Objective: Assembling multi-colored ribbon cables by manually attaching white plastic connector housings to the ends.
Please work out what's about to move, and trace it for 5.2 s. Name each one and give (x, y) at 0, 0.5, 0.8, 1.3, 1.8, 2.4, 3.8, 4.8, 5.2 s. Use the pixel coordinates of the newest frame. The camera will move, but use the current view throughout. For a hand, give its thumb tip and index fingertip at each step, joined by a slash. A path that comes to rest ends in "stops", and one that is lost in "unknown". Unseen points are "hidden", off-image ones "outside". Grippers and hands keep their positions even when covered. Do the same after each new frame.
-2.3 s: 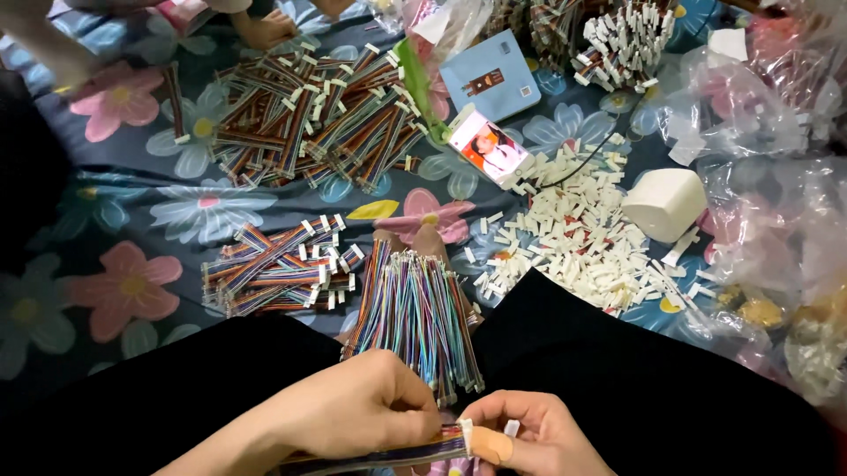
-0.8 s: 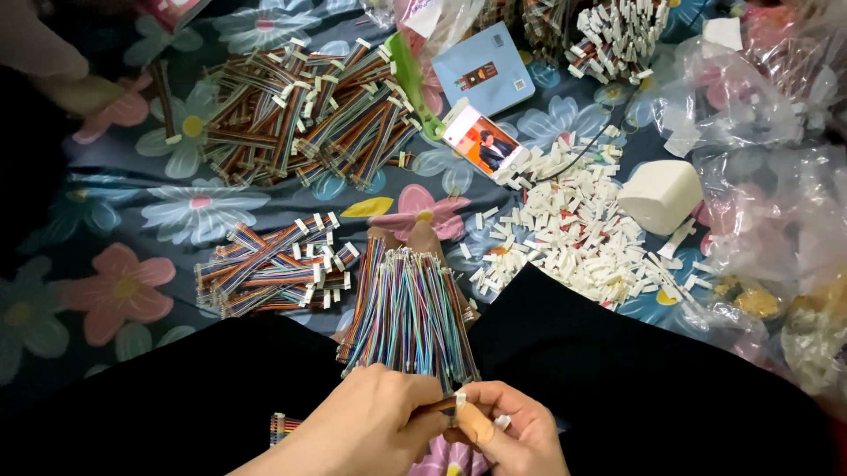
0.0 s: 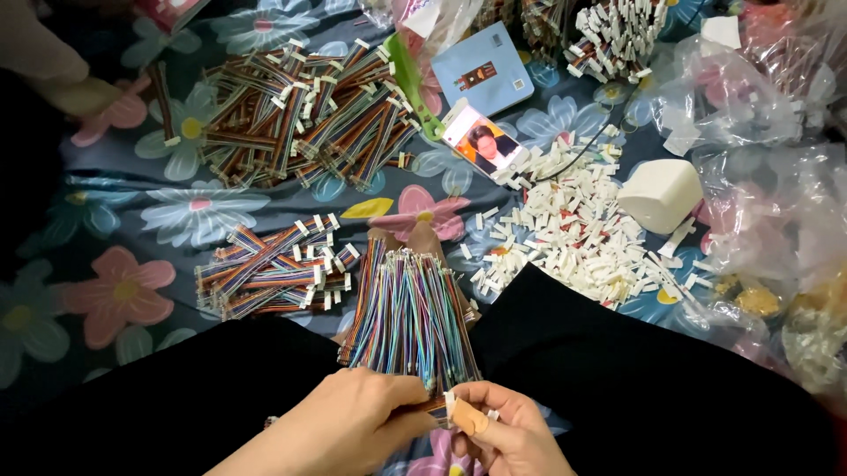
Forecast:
multi-colored ribbon cable: (360, 416) (241, 295) (216, 298) stops
multi-colored ribbon cable: hidden hidden (491, 344) (459, 350) (419, 357) (451, 402) (442, 408) (429, 448) (397, 454)
white plastic connector housing: (450, 406) (325, 341) (263, 309) stops
white plastic connector housing: (492, 415) hidden hidden hidden hidden hidden (465, 384) (460, 433) (465, 436)
left hand: (431, 425)/(412, 426) (348, 325)/(349, 294) (444, 394)/(445, 398) (478, 406)/(489, 394) (409, 336)/(434, 335) (466, 410)/(468, 427) (434, 413)/(440, 426) (446, 450)/(432, 466) (442, 449)/(433, 462)
right hand: (464, 413)/(451, 399) (475, 386)/(487, 381) (507, 381)/(504, 396) (480, 407)/(458, 418) (454, 432)/(442, 430) (466, 383)/(455, 390) (476, 404)/(452, 349) (482, 433)/(457, 426) (490, 439)/(464, 420)

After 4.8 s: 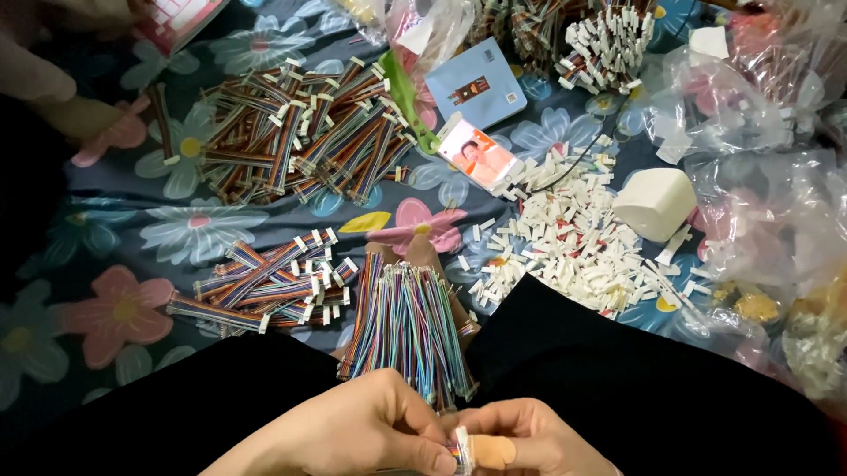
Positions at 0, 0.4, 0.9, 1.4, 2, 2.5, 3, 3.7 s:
multi-colored ribbon cable: (430, 463) (397, 470) (380, 469) (433, 439) (435, 432) (439, 430) (376, 415) (277, 260)
white plastic connector housing: (462, 447) (466, 450) (464, 448) (462, 440) (460, 431) (465, 432) (468, 416) hidden
left hand: (447, 464)/outside (442, 464)/outside (443, 462)/outside (446, 460)/(430, 471) (437, 446)/(420, 467) (444, 442)/(429, 465) (438, 432)/(429, 437) (333, 312)/(331, 270)
right hand: (484, 447)/(459, 441) (491, 453)/(465, 434) (484, 451)/(462, 436) (479, 445)/(462, 428) (470, 446)/(462, 431) (475, 445)/(467, 430) (475, 430)/(465, 418) (550, 254)/(589, 236)

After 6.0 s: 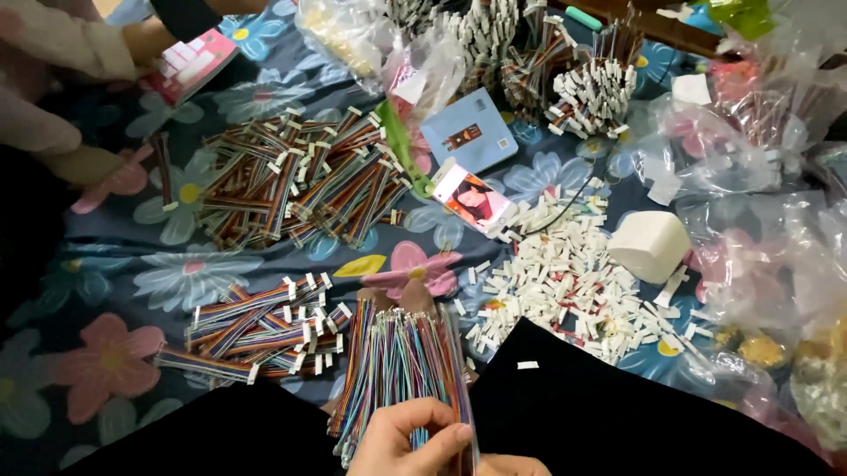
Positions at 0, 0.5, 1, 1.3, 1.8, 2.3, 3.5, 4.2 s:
multi-colored ribbon cable: (458, 390) (447, 397) (423, 437) (461, 459) (462, 466) (440, 445) (446, 463) outside
handful of white connector housings: hidden outside outside outside outside (493, 458) (501, 456) (519, 444)
white plastic connector housing: hidden hidden hidden hidden hidden hidden (448, 432) (466, 458)
left hand: (462, 435)/(459, 445) (472, 447)/(487, 448) (395, 379)/(429, 381) outside outside (433, 444)/(446, 461) (447, 468)/outside outside

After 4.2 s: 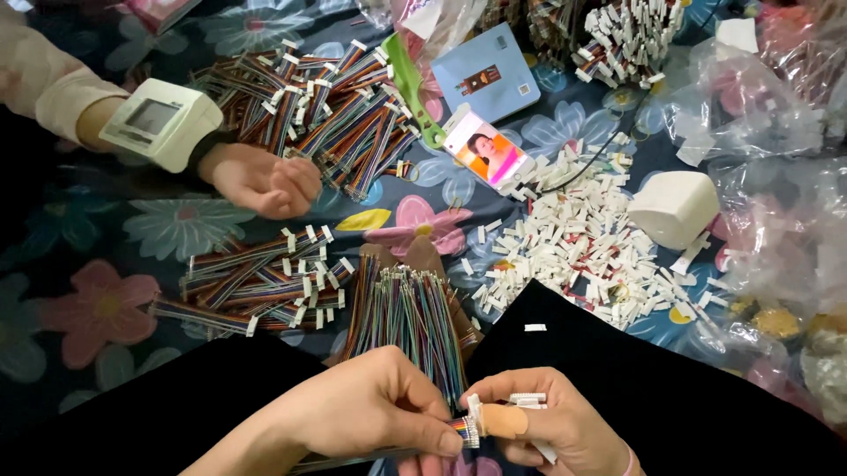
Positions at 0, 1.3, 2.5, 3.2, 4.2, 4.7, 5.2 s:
multi-colored ribbon cable: (384, 451) (386, 448) (426, 427) (364, 416) (201, 285) stops
multi-colored ribbon cable: hidden hidden hidden hidden hidden (435, 378) (448, 409)
handful of white connector housings: (529, 407) (527, 411) (507, 430) (507, 423) (501, 446) (515, 413) outside
white plastic connector housing: (474, 418) (472, 423) (458, 421) (463, 414) (244, 280) stops
left hand: (451, 447)/(447, 462) (451, 443)/(442, 457) (438, 445)/(424, 462) (442, 433)/(421, 456) (417, 431)/(395, 432) (442, 433)/(425, 467) (443, 474)/outside
right hand: (493, 415)/(471, 402) (500, 427)/(471, 412) (468, 442)/(458, 424) (471, 431)/(460, 419) (468, 435)/(458, 441) (481, 406)/(481, 417) outside

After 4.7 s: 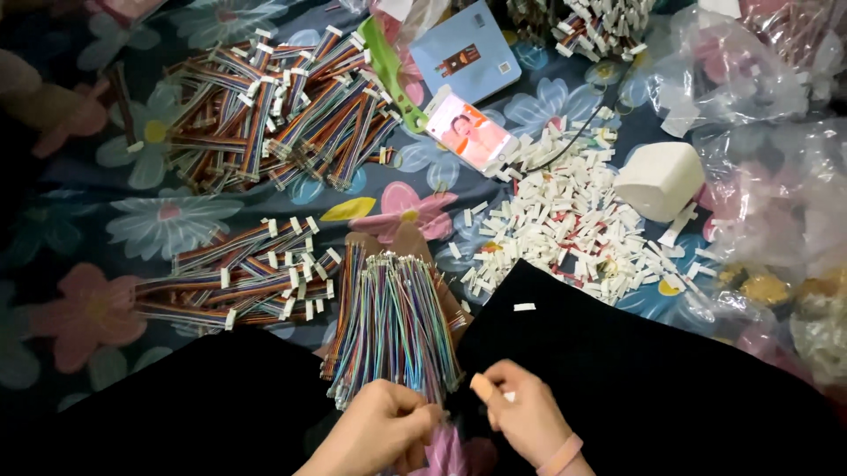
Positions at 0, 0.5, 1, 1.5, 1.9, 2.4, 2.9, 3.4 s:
multi-colored ribbon cable: (426, 364) (441, 394) (430, 381) (410, 400) (429, 424) (449, 424) (453, 413) (456, 423)
handful of white connector housings: (510, 395) (523, 464) (508, 463) (527, 433) (543, 407) (531, 414) (522, 409) (529, 418)
left hand: (435, 418)/(419, 452) (435, 458)/(449, 466) (456, 441)/(481, 425) (377, 335)/(409, 328) (448, 409)/(461, 398) (464, 436)/(464, 433) (462, 421)/(462, 412) (471, 440)/(466, 449)
right hand: (475, 389)/(476, 400) (473, 466)/outside (467, 464)/(452, 459) (478, 460)/(468, 455) (493, 416)/(479, 405) (483, 420)/(468, 416) (480, 415)/(470, 402) (489, 424)/(466, 403)

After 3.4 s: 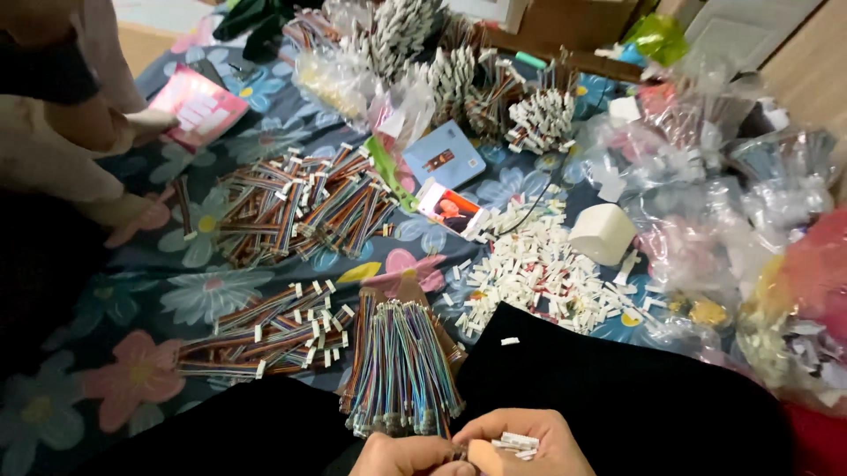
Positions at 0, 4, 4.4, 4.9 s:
multi-colored ribbon cable: hidden (412, 467) outside outside
handful of white connector housings: (516, 446) hidden outside outside
left hand: (467, 464)/(463, 475) (390, 401)/(415, 394) outside outside

